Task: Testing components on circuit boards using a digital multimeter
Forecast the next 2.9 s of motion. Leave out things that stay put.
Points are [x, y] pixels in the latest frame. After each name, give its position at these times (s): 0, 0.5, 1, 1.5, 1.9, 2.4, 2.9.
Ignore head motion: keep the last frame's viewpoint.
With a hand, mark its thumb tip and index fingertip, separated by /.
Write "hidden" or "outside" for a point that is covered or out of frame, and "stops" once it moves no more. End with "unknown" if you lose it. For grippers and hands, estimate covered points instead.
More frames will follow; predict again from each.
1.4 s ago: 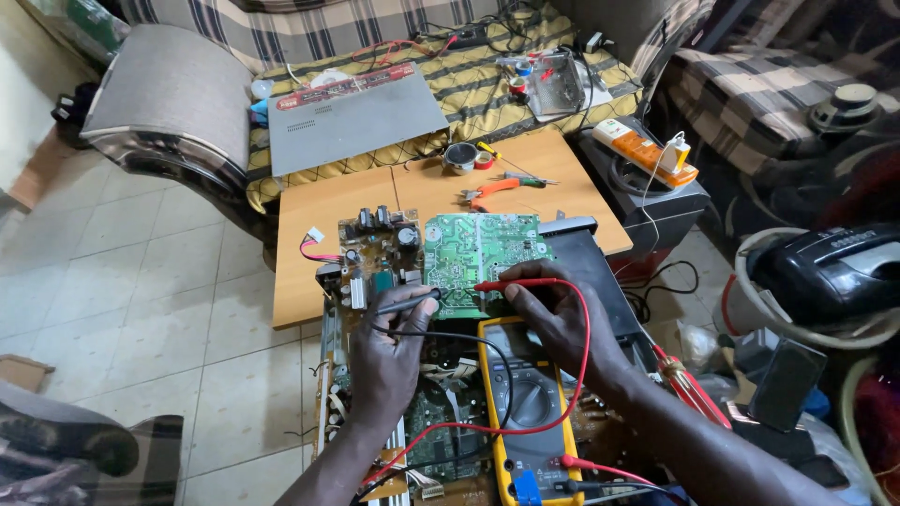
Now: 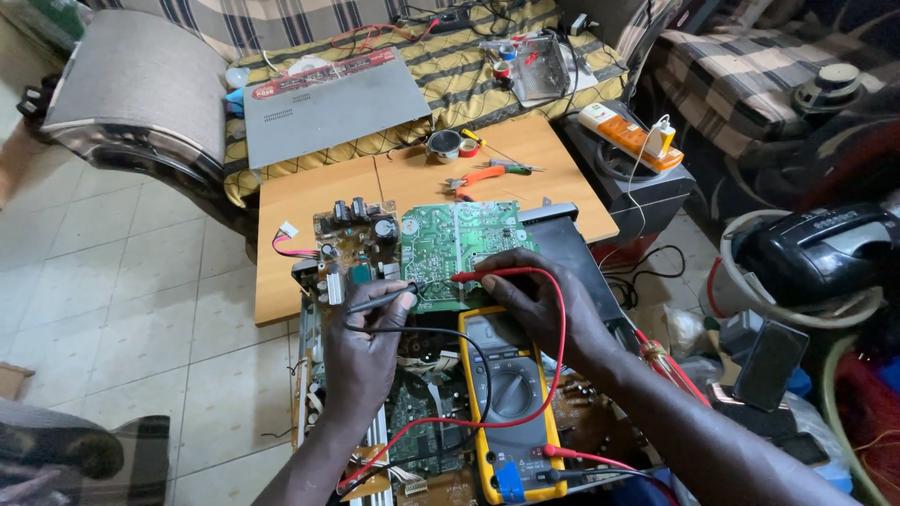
yellow digital multimeter: [509, 401] [509, 401] [509, 402] [510, 386] [551, 312] stops
red test probe with lead: [474, 275] [493, 268] [561, 319] [561, 295] [620, 256] stops
right hand: [485, 277]/[474, 274] [503, 275]/[497, 267] [520, 343]/[543, 316] [531, 334]/[569, 307] [592, 291]/[632, 271] [583, 290]/[611, 259] [524, 313]/[601, 262]

